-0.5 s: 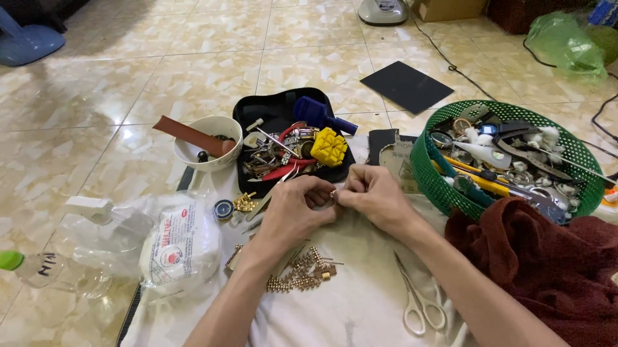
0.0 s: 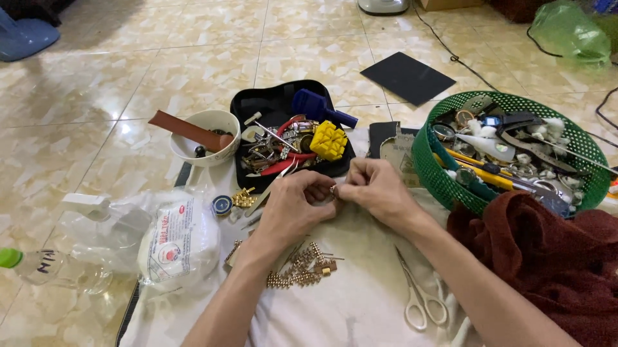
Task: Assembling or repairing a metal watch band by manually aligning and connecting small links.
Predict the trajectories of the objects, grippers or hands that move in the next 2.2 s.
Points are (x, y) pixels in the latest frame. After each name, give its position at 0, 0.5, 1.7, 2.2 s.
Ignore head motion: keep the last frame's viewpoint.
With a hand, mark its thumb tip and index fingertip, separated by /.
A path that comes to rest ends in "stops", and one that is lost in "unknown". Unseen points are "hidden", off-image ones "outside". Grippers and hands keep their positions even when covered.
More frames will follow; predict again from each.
right hand: (339, 195)/(367, 190) (338, 192)/(360, 188) (339, 187)/(363, 187) (344, 176)/(366, 178)

